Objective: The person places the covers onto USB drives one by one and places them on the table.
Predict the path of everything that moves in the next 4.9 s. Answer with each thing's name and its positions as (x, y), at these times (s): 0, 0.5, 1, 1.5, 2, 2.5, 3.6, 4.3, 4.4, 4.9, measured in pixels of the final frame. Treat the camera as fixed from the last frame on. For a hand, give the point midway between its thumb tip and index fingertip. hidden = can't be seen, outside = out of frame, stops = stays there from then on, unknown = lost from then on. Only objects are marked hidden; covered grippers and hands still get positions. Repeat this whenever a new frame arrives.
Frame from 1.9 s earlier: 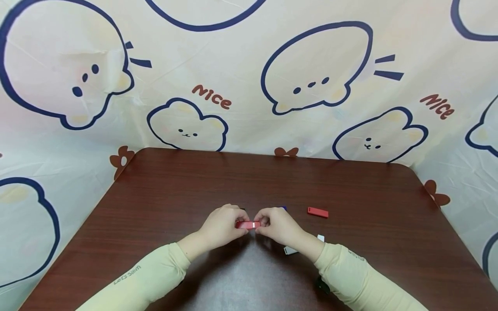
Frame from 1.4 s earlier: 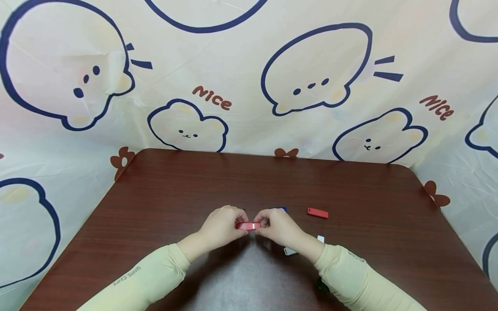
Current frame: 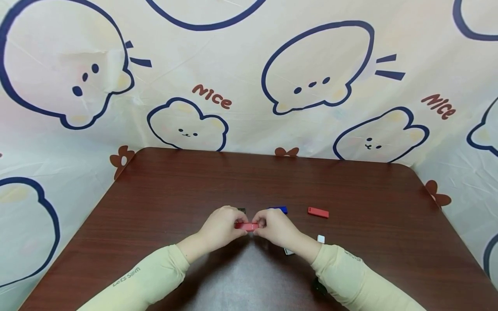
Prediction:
red USB drive: (247, 226) (246, 226) (245, 227) (240, 229) (230, 232) stops
red USB cap: (255, 225) (254, 225) (254, 226) (248, 229) (238, 233) stops
left hand: (241, 230) (240, 229) (239, 229) (235, 231) (225, 235) (223, 234) (225, 233) (255, 236) (263, 238) (287, 250)
right hand: (248, 230) (246, 228) (245, 230) (240, 231) (243, 232) (252, 230) (315, 239) stops

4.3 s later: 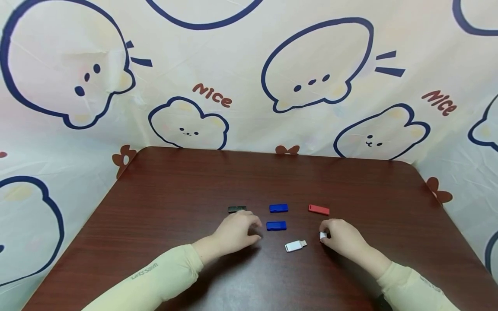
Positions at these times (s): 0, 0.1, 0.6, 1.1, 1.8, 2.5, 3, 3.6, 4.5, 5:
white USB drive: (294, 246) (294, 246) (297, 245) (296, 238) (293, 227) (293, 230) stops
white USB cap: (323, 235) (323, 235) (324, 237) (323, 232) (315, 226) (311, 230) (310, 232) (307, 233) stops
left hand: (256, 233) (263, 236) (287, 247) (286, 240) (284, 230) (285, 232) (288, 233) stops
right hand: (318, 237) (318, 238) (319, 239) (317, 234) (307, 226) (304, 229) (303, 232) (300, 232) stops

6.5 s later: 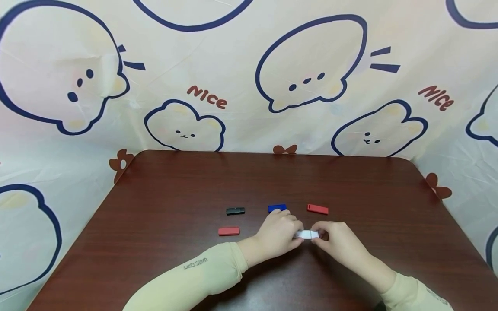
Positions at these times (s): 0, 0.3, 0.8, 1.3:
white USB drive: (304, 234) (312, 232) (318, 229) (320, 230)
white USB cap: (315, 234) (323, 232) (328, 229) (328, 230)
left hand: (297, 236) (301, 234) (308, 230) (308, 230)
right hand: (307, 237) (315, 235) (322, 230) (325, 232)

